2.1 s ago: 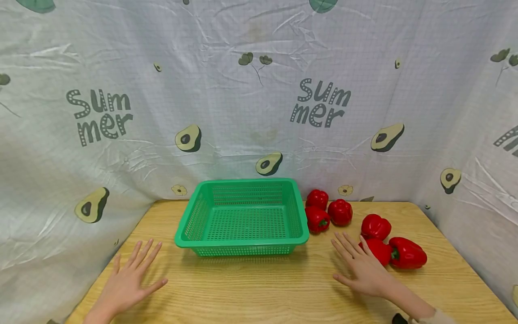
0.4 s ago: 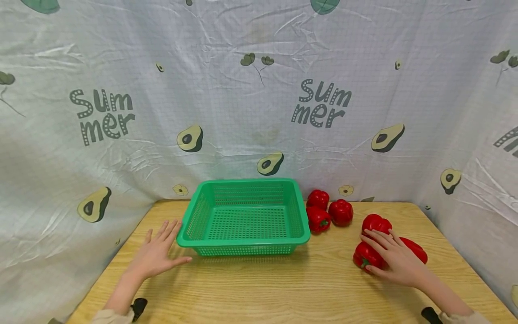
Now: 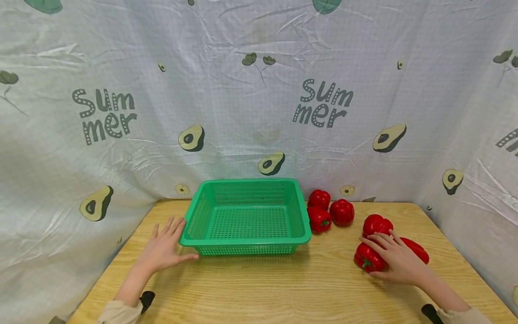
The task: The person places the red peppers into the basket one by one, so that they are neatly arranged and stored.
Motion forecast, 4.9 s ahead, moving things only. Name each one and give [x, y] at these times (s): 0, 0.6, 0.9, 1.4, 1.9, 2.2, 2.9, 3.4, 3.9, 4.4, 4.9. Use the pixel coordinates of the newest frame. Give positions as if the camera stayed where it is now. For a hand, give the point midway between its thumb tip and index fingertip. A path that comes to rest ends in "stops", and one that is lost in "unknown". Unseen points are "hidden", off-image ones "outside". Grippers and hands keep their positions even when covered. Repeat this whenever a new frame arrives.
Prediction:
red bell pepper: [372, 256] [370, 257] [369, 258] [362, 257] [352, 254] [346, 248] [332, 228] [315, 209] [297, 201] [286, 201] [284, 198]
left hand: [188, 237] [192, 236] [193, 235] [195, 231] [195, 228] stops
right hand: [361, 257] [360, 259] [360, 259] [354, 258] [344, 255] [337, 249] [322, 229] [305, 209] [288, 201] [277, 200] [276, 197]

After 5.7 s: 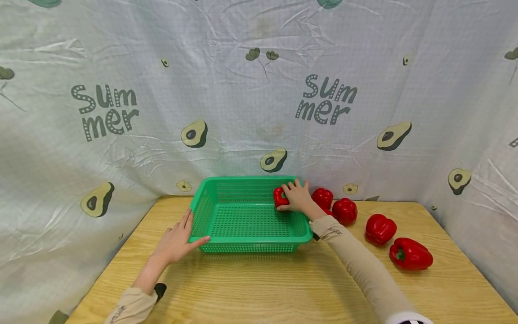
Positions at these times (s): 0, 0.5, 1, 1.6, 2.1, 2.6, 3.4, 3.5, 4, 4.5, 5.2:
right hand: [276, 198] [278, 196] [277, 195] [281, 194] [302, 200] [314, 218] [314, 221] [314, 221] [314, 220] [314, 223] [315, 219]

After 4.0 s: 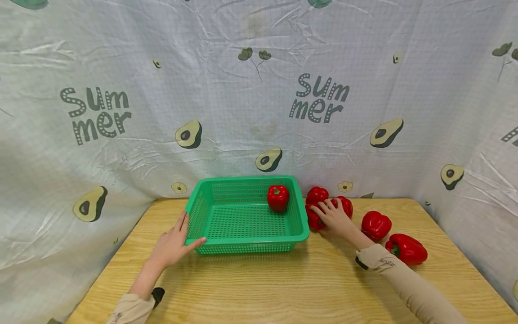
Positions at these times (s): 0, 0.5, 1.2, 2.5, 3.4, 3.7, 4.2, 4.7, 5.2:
red bell pepper: [316, 218] [316, 221] [318, 219] [326, 212] [311, 200] [303, 200] [288, 202] [282, 207] [281, 208]
right hand: [310, 219] [310, 221] [311, 217] [317, 211] [301, 200] [292, 200] [278, 203] [275, 208] [275, 209]

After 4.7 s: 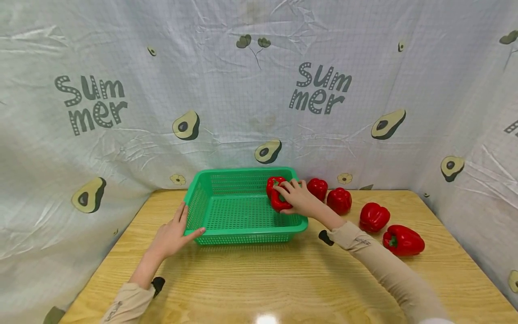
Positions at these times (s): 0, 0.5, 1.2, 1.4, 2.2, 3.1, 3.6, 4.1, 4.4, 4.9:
right hand: [273, 200] [273, 201] [271, 204] [272, 205] [273, 202] [303, 217] [339, 234] [377, 239] [384, 243] [385, 243]

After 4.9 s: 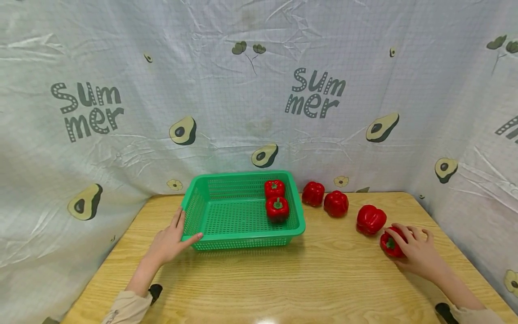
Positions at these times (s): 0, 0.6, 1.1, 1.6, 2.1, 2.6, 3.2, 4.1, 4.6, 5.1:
long red bell pepper: [397, 243] [397, 246] [384, 246] [363, 237] [337, 219] [316, 205] [285, 186] [249, 179] [251, 187] [250, 191]
right hand: [382, 245] [389, 246] [377, 247] [355, 238] [329, 221] [307, 206] [275, 188] [241, 180] [244, 186] [243, 189]

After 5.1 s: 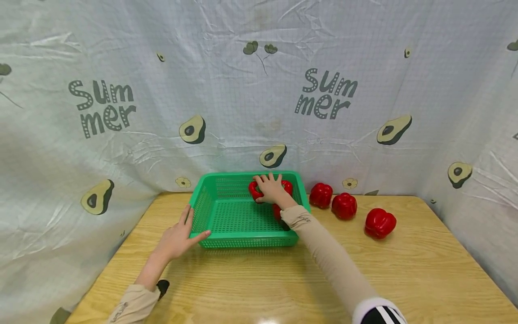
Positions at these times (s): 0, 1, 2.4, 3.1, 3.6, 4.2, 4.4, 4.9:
right hand: [251, 189] [253, 195] [256, 193] [271, 199] [294, 206] [334, 216] [350, 213] [372, 212]

